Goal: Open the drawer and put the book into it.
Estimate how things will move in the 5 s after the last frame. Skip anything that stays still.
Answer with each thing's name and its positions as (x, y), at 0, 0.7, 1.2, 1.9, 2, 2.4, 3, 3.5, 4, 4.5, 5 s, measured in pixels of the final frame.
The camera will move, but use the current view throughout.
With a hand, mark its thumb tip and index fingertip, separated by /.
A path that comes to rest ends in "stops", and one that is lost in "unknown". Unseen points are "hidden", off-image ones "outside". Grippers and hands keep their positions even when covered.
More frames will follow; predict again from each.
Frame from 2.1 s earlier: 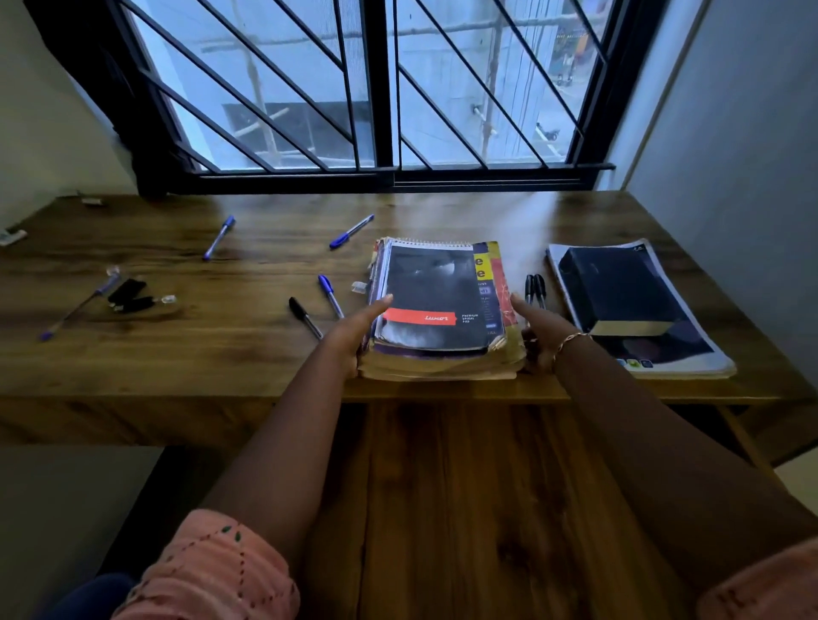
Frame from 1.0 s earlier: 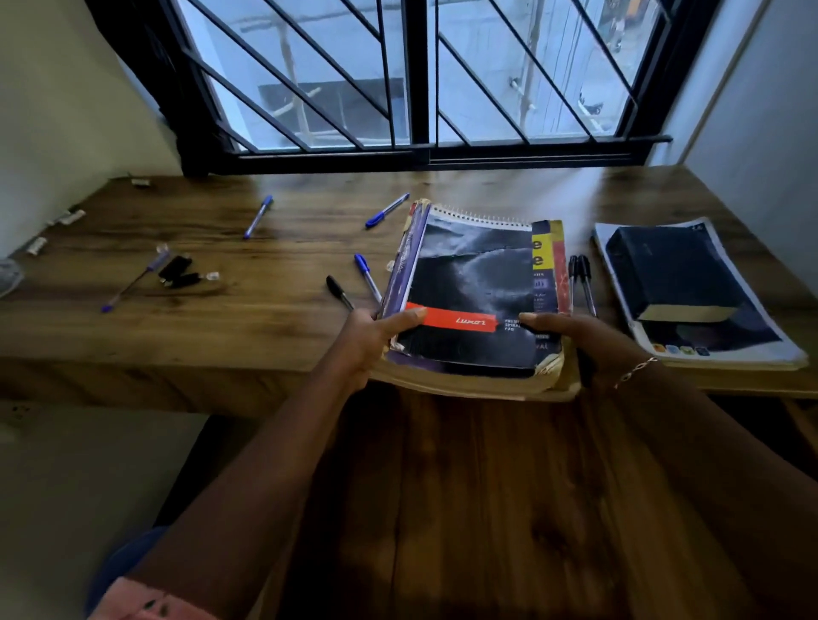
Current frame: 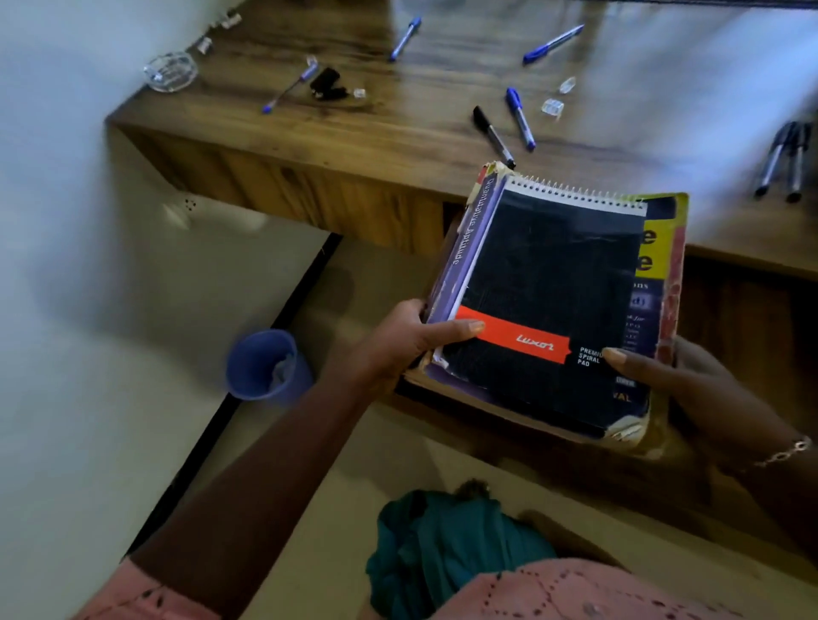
stack of books with black spiral notepad on top: (552, 304) (540, 314) (526, 318) (523, 328) (522, 326) (493, 315) stops
left hand: (484, 335)/(469, 317) (511, 325)/(467, 331) (485, 344)/(453, 340) (490, 352)/(465, 314) (517, 352)/(491, 303) (681, 337)/(665, 271) outside outside outside outside outside
right hand: (658, 400)/(599, 332) (601, 353)/(587, 352) (557, 363)/(555, 364) (559, 375)/(580, 383) (576, 375)/(609, 353) (698, 422)/(745, 364) outside outside outside outside outside

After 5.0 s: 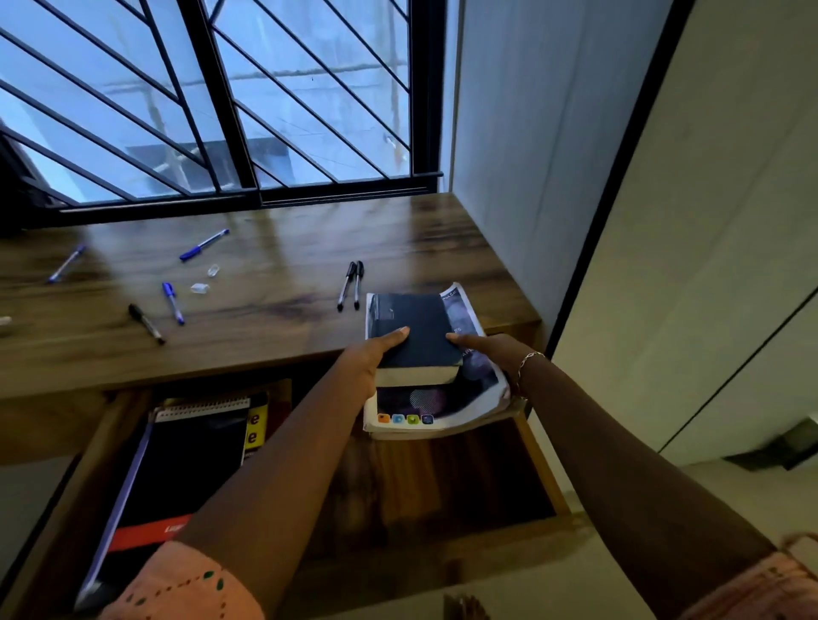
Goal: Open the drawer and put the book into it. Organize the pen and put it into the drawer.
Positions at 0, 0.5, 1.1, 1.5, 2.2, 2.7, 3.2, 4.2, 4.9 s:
thick dark book stacked on white-edged notebooks: (428, 355) (416, 404) (402, 439) (403, 447) (452, 439) (455, 427) (455, 395) (455, 395) hidden
wooden desk drawer: (326, 486) (326, 486) (326, 486) (326, 486) (326, 486) (326, 486) (336, 498) (331, 402) (326, 371)
left hand: (415, 332)/(396, 344) (383, 396)/(367, 411) (371, 431)/(349, 447) (376, 449)/(358, 451) (429, 453)/(402, 449) (361, 471)/(351, 433) (288, 539)/(281, 507) (314, 396)/(289, 354) (312, 371)/(299, 345)
right hand: (437, 330)/(459, 352) (425, 393)/(434, 408) (401, 436)/(431, 437) (405, 451)/(429, 452) (460, 447)/(482, 441) (401, 466)/(414, 435) (285, 557)/(309, 502) (319, 426)/(323, 351) (319, 387)/(311, 345)

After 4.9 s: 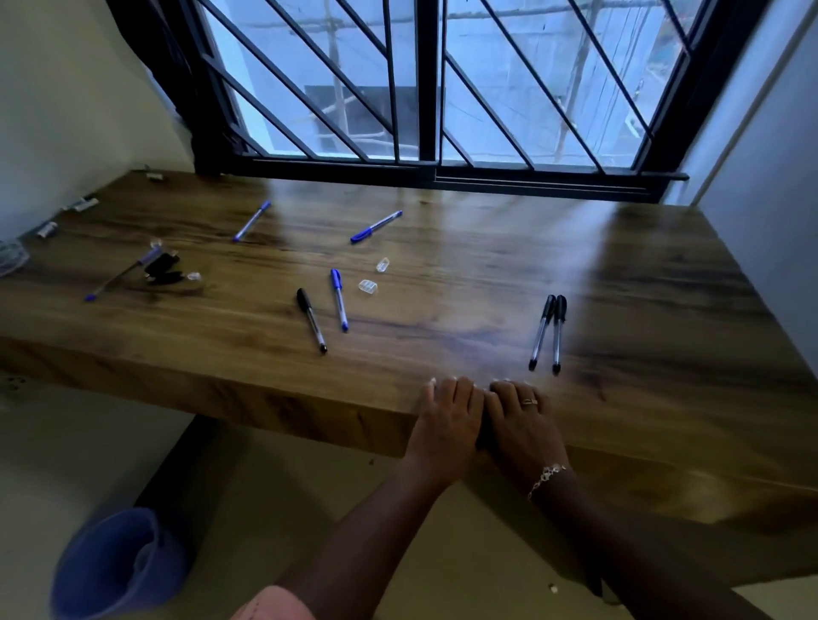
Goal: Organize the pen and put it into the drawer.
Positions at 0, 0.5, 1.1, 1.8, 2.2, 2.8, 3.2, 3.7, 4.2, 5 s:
wooden desk drawer: (498, 445) (437, 409) stops
ballpoint pen with dark blue cap: (376, 226) (376, 226) (376, 226) (388, 231) (340, 267) (318, 289) (305, 248) (319, 209) (333, 206) (462, 262)
ballpoint pen with dark blue cap: (339, 299) (339, 299) (339, 299) (339, 299) (339, 299) (315, 290) (295, 244) (303, 208) (319, 200) (452, 258)
ballpoint pen with black cap: (312, 320) (312, 320) (312, 320) (312, 320) (312, 320) (312, 321) (296, 265) (291, 197) (310, 193) (449, 252)
ballpoint pen with light blue cap: (252, 221) (252, 221) (252, 221) (252, 221) (252, 221) (252, 221) (252, 215) (267, 214) (319, 196) (451, 250)
left hand: (482, 439)/(474, 401) (468, 408)/(463, 351) (349, 263)/(337, 242) (316, 259)/(313, 250) (301, 243)/(304, 258) (295, 244)/(302, 254) (263, 221)/(255, 219) (247, 224)/(245, 229) (299, 222)/(304, 224) (400, 255)/(405, 261)
right hand: (483, 459)/(487, 404) (459, 382)/(456, 352) (377, 251)/(371, 241) (355, 233)/(366, 226) (326, 270)/(338, 263) (298, 297)/(316, 288) (283, 257)/(289, 257) (298, 196)/(294, 187) (318, 192)/(313, 183) (437, 262)/(430, 256)

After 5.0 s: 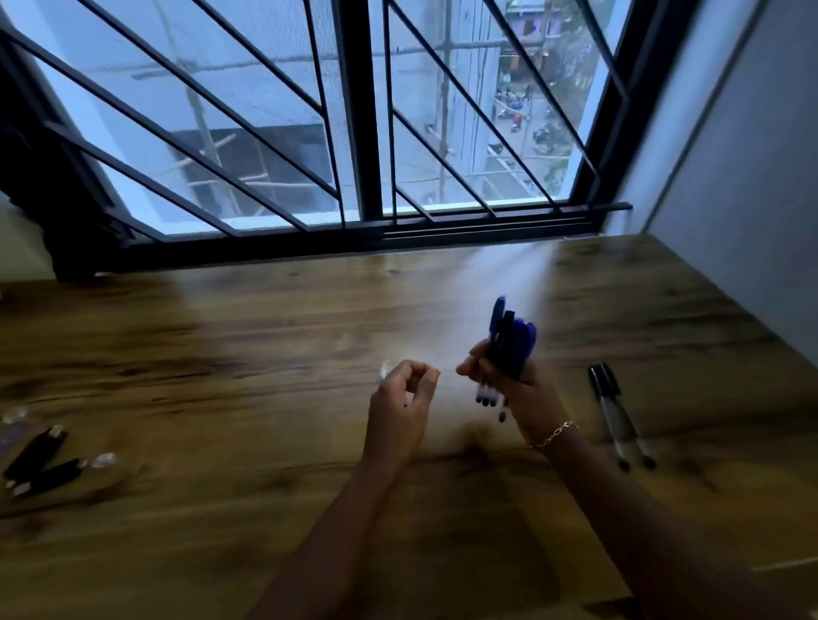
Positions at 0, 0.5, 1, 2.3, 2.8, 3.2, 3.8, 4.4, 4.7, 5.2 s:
wooden desk drawer: hidden outside outside outside (615, 600) outside outside outside (566, 618) (566, 618)
ballpoint pen with dark blue cap: (511, 362) (534, 434) (561, 453) (559, 472) stops
ballpoint pen with dark blue cap: (502, 362) (524, 434) (542, 453) (549, 479) stops
ballpoint pen with black cap: (504, 358) (512, 434) (529, 451) (537, 477) stops
ballpoint pen with light blue cap: (491, 348) (501, 435) (512, 447) (517, 469) stops
left hand: (434, 370)/(438, 374) (571, 467)/(535, 420) (592, 488)/(544, 431) outside/(488, 594) outside/(490, 586) outside outside outside outside outside
right hand: (480, 367)/(472, 363) (521, 449)/(515, 462) (580, 477)/(560, 472) outside outside outside outside outside outside outside

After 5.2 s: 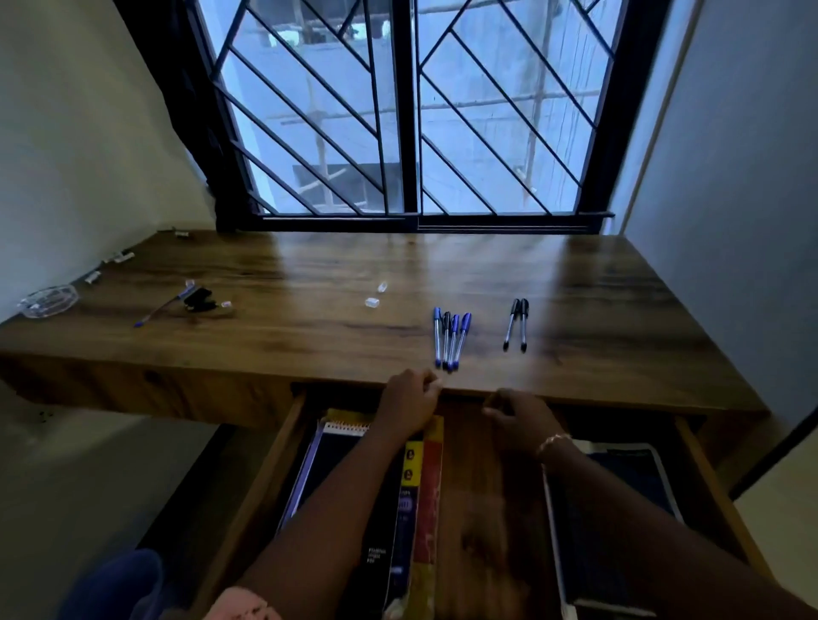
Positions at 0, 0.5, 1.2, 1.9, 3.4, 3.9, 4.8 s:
ballpoint pen with dark blue cap: (461, 340) (464, 326) (469, 309) (443, 319) (483, 564) (484, 577) (475, 576)
ballpoint pen with dark blue cap: (452, 341) (454, 329) (464, 308) (439, 318) (479, 563) (479, 575) (470, 575)
ballpoint pen with black cap: (446, 340) (446, 329) (461, 302) (446, 318) (487, 560) (487, 577) (478, 572)
ballpoint pen with light blue cap: (437, 337) (437, 326) (456, 299) (436, 318) (470, 560) (461, 571) (454, 564)
left hand: (437, 369)/(437, 375) (423, 308)/(425, 322) (439, 305)/(427, 295) (459, 317)/(466, 301) (480, 522)/(490, 510) (469, 528)/(490, 508) (468, 549)/(475, 515)
right hand: (481, 404)/(485, 401) (429, 343)/(479, 328) (452, 326)/(451, 316) (439, 336)/(429, 329) (487, 580)/(498, 572) (494, 576)/(500, 580) (476, 577)/(477, 552)

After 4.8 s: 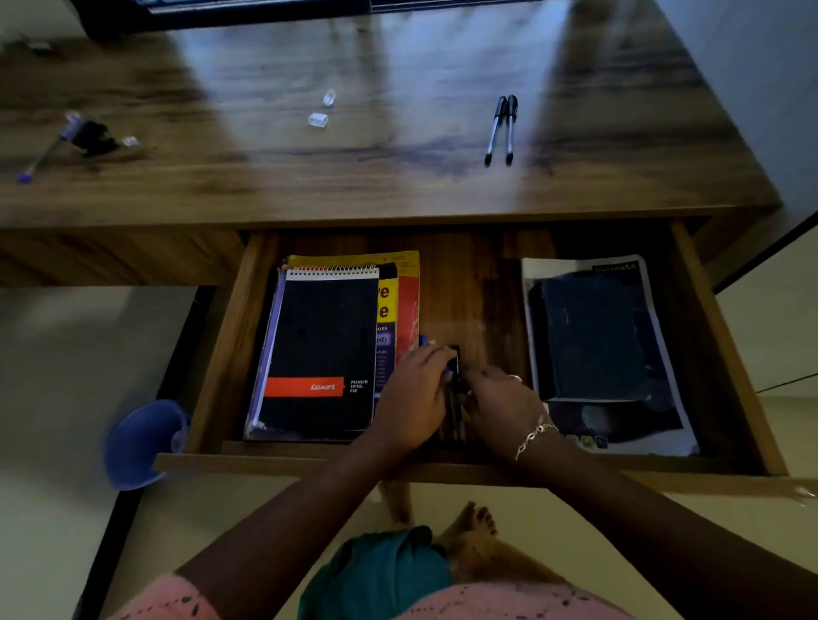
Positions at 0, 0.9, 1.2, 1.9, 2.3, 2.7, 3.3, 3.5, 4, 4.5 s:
wooden desk drawer: (470, 355) (471, 340) (474, 322) (469, 266) (449, 252) (453, 252) (453, 252) (453, 252) hidden hidden
pair of black-capped pens: (502, 130) (502, 130) (502, 130) (502, 130) (502, 130) (502, 130) (505, 120) (492, 119) (427, 57) (258, 63)
left hand: (447, 373)/(454, 342) (445, 350)/(441, 325) (425, 317)/(420, 291) (414, 270)/(404, 212) (408, 216)/(415, 206) (430, 207)/(434, 168) (440, 187)/(442, 139) (444, 182)/(443, 131) (402, 132)/(369, 77) (205, 61)/(201, 65)
right hand: (456, 394)/(457, 374) (434, 403)/(444, 358) (432, 339)/(442, 296) (422, 256)/(431, 207) (431, 235)/(427, 197) (417, 232)/(427, 205) (486, 125)/(520, 113) (496, 120)/(506, 116) (404, 67)/(401, 62) (249, 78)/(232, 61)

